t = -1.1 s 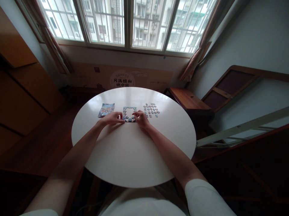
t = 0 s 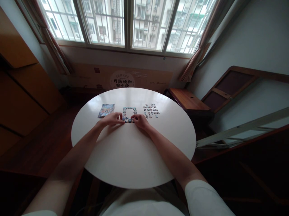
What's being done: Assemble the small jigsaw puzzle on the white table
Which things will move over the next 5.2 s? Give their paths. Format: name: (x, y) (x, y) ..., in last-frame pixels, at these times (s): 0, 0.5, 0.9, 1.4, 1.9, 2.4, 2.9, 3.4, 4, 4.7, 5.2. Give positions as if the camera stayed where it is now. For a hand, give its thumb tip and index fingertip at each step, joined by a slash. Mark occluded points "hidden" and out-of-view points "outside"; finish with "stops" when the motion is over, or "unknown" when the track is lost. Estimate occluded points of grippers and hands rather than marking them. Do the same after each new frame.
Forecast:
right hand: (133, 119)/(131, 118) (133, 119)/(130, 119) (133, 119)/(131, 119) (133, 119)/(131, 119) (133, 119)/(131, 118) (133, 119)/(131, 118) (135, 117)/(132, 115) (141, 108)/(139, 107) (155, 110)/(154, 109) (154, 111)/(154, 110) (154, 112)/(154, 111)

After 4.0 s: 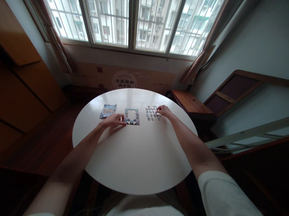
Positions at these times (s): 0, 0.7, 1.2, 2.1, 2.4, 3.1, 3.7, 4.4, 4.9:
small jigsaw piece: (156, 112) (156, 111) (156, 111) (155, 109) (146, 105) (137, 114) (137, 115) (137, 117) (137, 118)
right hand: (157, 112)/(156, 111) (156, 113)/(156, 112) (156, 114)/(156, 113) (154, 110)/(155, 108) (145, 107)/(145, 106) (137, 115)/(136, 114) (138, 117)/(136, 116) (137, 118)/(136, 118) (137, 120)/(136, 118)

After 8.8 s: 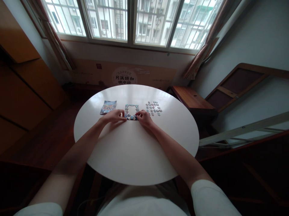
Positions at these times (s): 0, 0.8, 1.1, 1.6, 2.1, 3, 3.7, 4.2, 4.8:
small jigsaw piece: (136, 115) (136, 115) (134, 115) (134, 116) (135, 113) (133, 112) (129, 115) stops
right hand: (137, 116)/(135, 116) (136, 116)/(135, 116) (134, 118)/(133, 117) (135, 118)/(134, 117) (135, 115)/(134, 114) (133, 116)/(131, 113) (131, 116)/(127, 116) (130, 116)/(127, 116) (136, 114)/(132, 114)

